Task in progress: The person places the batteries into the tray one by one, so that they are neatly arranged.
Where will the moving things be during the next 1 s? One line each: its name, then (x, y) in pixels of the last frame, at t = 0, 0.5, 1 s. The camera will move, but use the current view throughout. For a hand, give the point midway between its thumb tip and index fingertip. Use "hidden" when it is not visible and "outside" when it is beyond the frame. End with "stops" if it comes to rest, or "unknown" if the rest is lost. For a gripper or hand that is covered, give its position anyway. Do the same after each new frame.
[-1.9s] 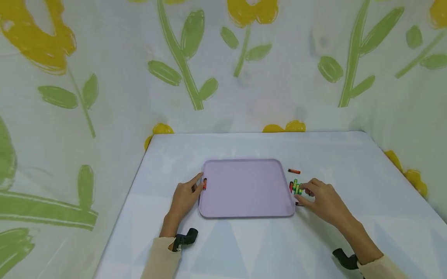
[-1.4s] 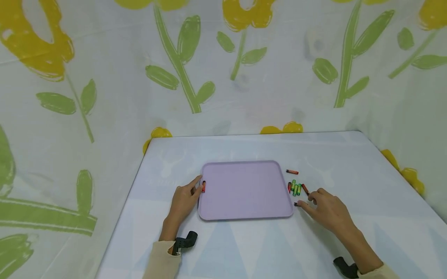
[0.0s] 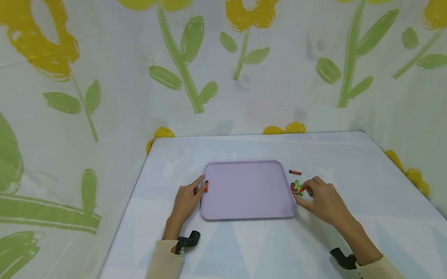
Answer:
red and black battery: (300, 191) (275, 184) (253, 180)
right hand: (299, 197) (276, 190) (252, 185)

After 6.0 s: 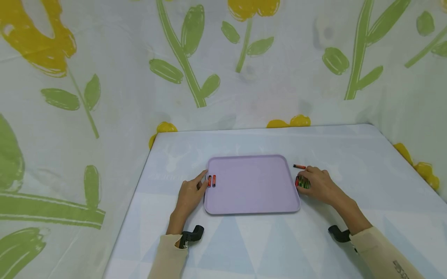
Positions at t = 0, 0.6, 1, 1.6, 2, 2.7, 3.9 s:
red and black battery: (297, 182) (291, 176) (276, 176) (254, 177) (244, 179) (227, 180) (219, 181)
right hand: (298, 184) (292, 180) (276, 180) (254, 180) (243, 182) (225, 183) (218, 182)

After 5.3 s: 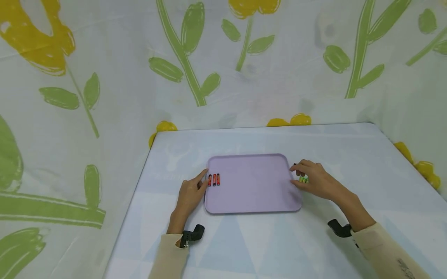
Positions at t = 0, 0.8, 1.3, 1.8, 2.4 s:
red and black battery: (313, 184) (313, 184) (313, 183) (306, 180) (284, 174)
right hand: (291, 179) (314, 185) (314, 186) (307, 184) (284, 178)

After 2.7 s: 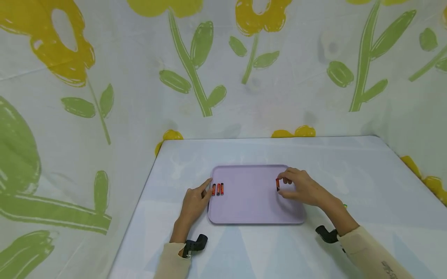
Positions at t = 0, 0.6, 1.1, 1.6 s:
red and black battery: (277, 184) (255, 182) (242, 185) (235, 185)
right hand: (279, 188) (256, 186) (242, 188) (235, 188)

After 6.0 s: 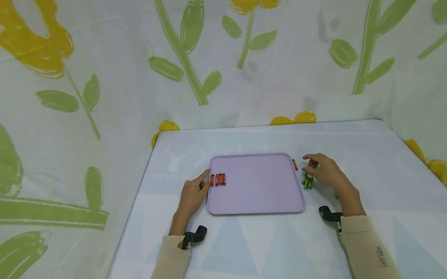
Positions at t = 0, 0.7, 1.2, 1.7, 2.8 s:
red and black battery: (295, 164) (294, 163) (292, 162) (274, 166) (230, 177)
right hand: (302, 165) (294, 166) (293, 164) (275, 169) (230, 180)

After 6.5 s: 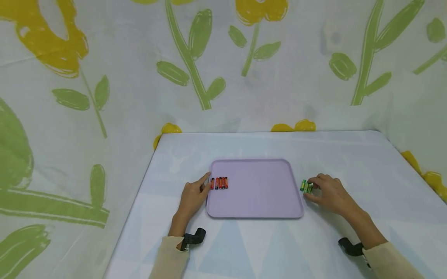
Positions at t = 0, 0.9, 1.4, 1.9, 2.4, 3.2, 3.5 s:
green and yellow battery: (310, 188) (275, 176) (256, 177) (241, 178) (233, 181) stops
right hand: (306, 191) (275, 182) (255, 180) (239, 182) (232, 185) (229, 184) (237, 180)

